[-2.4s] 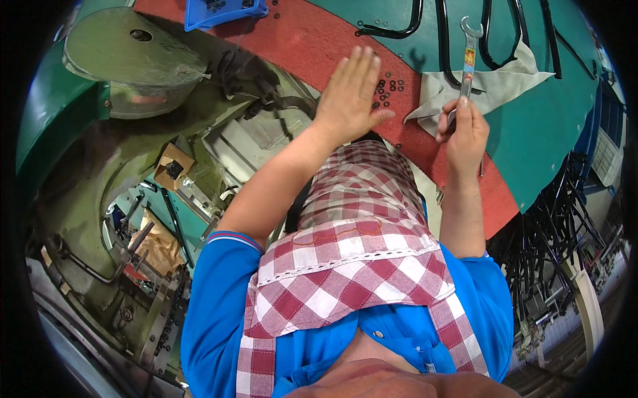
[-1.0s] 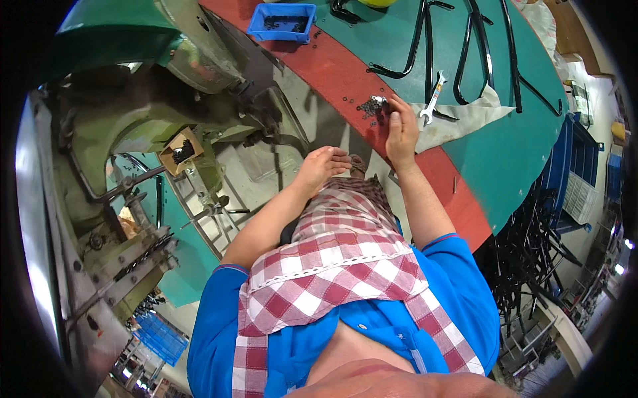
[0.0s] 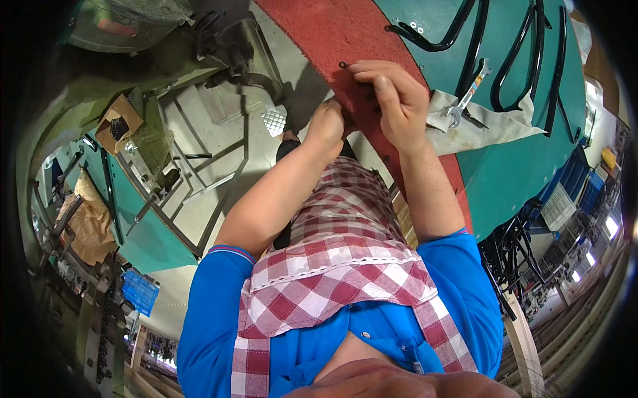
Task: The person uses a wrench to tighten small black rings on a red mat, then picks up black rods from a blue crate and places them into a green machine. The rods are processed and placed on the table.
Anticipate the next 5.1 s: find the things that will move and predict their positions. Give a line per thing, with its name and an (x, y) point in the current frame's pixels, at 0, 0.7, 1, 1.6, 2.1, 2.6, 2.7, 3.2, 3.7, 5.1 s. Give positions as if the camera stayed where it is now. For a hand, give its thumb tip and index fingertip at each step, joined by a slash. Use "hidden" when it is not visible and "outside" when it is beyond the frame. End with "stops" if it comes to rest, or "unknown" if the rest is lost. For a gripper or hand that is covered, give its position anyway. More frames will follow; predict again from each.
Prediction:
handful of small black washers: (367, 96) (386, 101) (392, 104) (406, 146) (316, 152) (344, 131) (346, 128) (345, 124) stops
left hand: (343, 91)/(361, 88) (334, 98)/(349, 91) (341, 110)/(371, 114) (389, 109)/(417, 118) (308, 128)/(334, 128) (337, 111)/(353, 102) (337, 109)/(354, 100) (336, 105)/(351, 96) (333, 99)/(352, 89) (334, 98)/(347, 99)
right hand: (378, 77)/(366, 71) (360, 89)/(374, 89) (399, 76)/(417, 88) (386, 145)/(392, 141) (400, 140)/(429, 108) (392, 101)/(397, 78) (422, 109)/(410, 85) (399, 79)/(371, 73) (411, 85)/(391, 73) (357, 101)/(346, 111)

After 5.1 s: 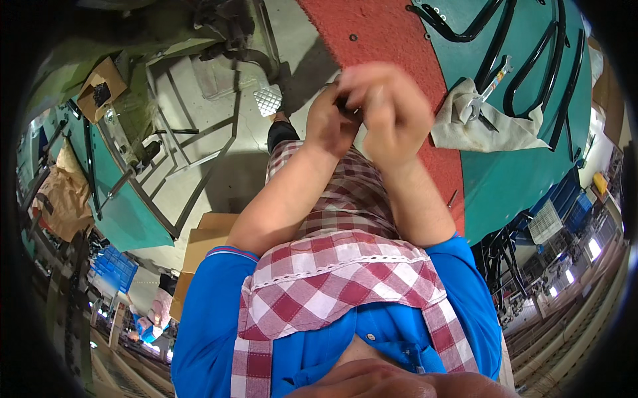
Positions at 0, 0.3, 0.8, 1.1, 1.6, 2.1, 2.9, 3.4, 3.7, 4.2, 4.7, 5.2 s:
handful of small black washers: (347, 105) (333, 90) (231, 85) (77, 122) (97, 91) (97, 91) hidden hidden hidden hidden hidden hidden
bent black metal tube: (527, 65) (527, 65) (527, 65) (527, 65) (527, 65) (527, 65) (539, 54) (588, 117) (292, 154) (232, 178) (223, 162) (205, 140)
left hand: (335, 80)/(351, 82) (322, 68)/(338, 62) (221, 65)/(239, 59) (74, 123)/(82, 99) (92, 78)/(95, 74) (215, 93)/(211, 82) (196, 176)/(193, 169) (129, 166)/(126, 162) (138, 169)/(135, 160) (144, 43)/(153, 38) (122, 64)/(126, 57) (123, 169)/(124, 167)
right hand: (368, 81)/(353, 91) (348, 19)/(339, 26) (359, 102)/(345, 107) (357, 107)/(348, 113) (420, 90)/(411, 89) (523, 75)/(524, 71) (512, 56)/(504, 55) (604, 103)/(584, 85) (291, 127)/(288, 123) (227, 193)/(237, 194) (222, 172)/(220, 166) (203, 159)/(203, 137)

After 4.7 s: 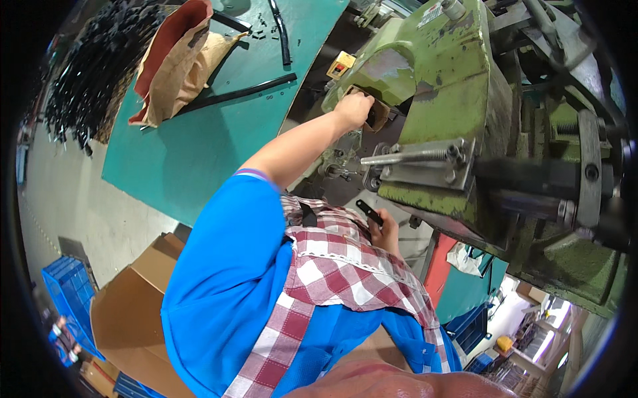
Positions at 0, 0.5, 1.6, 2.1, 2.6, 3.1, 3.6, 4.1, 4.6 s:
bent black metal tube: (373, 215) (367, 196) (374, 190) (373, 190) (359, 181) (376, 201) (385, 195) (386, 187) (363, 174)
straight black metal tube: (221, 98) (221, 98) (221, 98) (245, 108) (286, 206) (324, 165) (342, 148) (326, 157) (315, 159)
left hand: (365, 110)/(366, 108) (355, 166)/(351, 164) (374, 176)/(370, 177) (251, 106)/(254, 102) (309, 211)/(302, 201) (333, 181)/(328, 174) (350, 166)/(359, 157) (344, 170)/(341, 165) (349, 169)/(340, 166)
right hand: (372, 219)/(373, 216) (363, 205)/(367, 194) (375, 189)/(370, 195) (377, 194)/(376, 193) (352, 213)/(350, 195) (380, 210)/(385, 196) (391, 206)/(399, 200) (385, 197)/(395, 184) (354, 182)/(358, 164)

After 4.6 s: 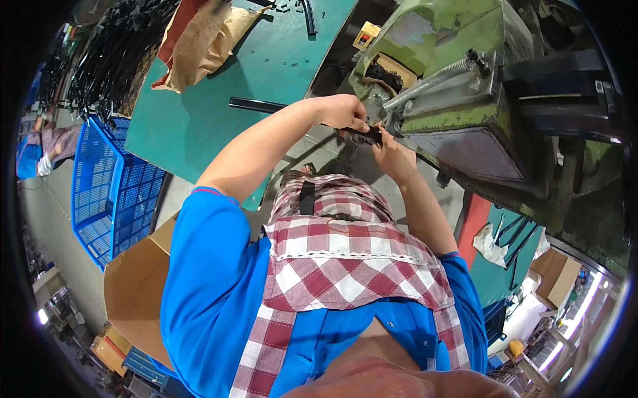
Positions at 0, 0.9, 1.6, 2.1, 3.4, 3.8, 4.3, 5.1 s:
bent black metal tube: (384, 139) hidden (429, 177) (426, 174) hidden (419, 157) (421, 158) (419, 202)
straight black metal tube: (317, 116) (321, 121) (347, 119) (344, 118) (309, 118) (316, 119) (316, 119) (358, 163)
left hand: (364, 132)/(356, 129) (390, 79)/(388, 81) (394, 79)/(394, 80) (370, 99)/(376, 95) (370, 126)/(360, 120) (369, 141)/(359, 123) (359, 143)/(347, 122) (385, 167)/(371, 161)
right hand: (372, 147)/(378, 129) (384, 154)/(382, 140) (388, 149)/(387, 129) (377, 149)/(382, 142) (360, 137)/(373, 120) (371, 140)/(380, 133) (378, 142)/(388, 135) (424, 221)/(416, 224)

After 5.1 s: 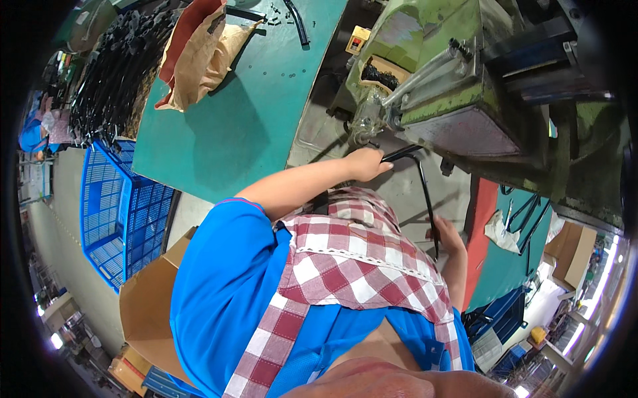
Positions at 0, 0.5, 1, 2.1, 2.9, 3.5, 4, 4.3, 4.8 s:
bent black metal tube: (428, 199) (456, 199) (416, 199) (406, 181) (398, 154) (401, 145) hidden hidden hidden
straight black metal tube: (364, 164) (365, 169) (376, 165) (355, 165) (356, 161) (371, 160) (322, 136) hidden hidden
left hand: (390, 167)/(377, 163) (372, 166)/(368, 162) (392, 82)/(390, 83) (382, 75)/(381, 75) (380, 131)/(375, 117) (382, 132)/(361, 110) (298, 212)/(291, 208) (325, 233)/(318, 232) (303, 254)/(298, 256)
right hand: (434, 217)/(427, 221) (486, 212)/(488, 210) (411, 206)/(419, 211) (404, 190)/(410, 186) (389, 164)/(399, 145) (396, 147)/(401, 135) (358, 175)/(362, 172) (320, 168)/(320, 164) (286, 204)/(284, 200)

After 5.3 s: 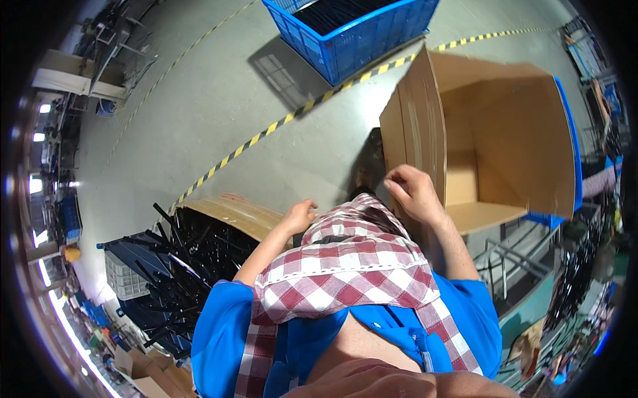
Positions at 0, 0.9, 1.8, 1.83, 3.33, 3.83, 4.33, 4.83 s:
bundle of black metal tubes: hidden (317, 18) (329, 46) (329, 46) (331, 40) (332, 27) outside outside
left hand: (317, 213)/(315, 205) (298, 42)/(294, 43) (321, 56)/(306, 69) (322, 56)/(306, 69) (333, 43)/(326, 51) (332, 31)/(329, 35) outside outside
right hand: (390, 183)/(392, 179) (367, 21)/(371, 24) (351, 39)/(363, 44) (350, 39)/(362, 43) (339, 40)/(345, 54) (336, 27)/(336, 38) outside outside

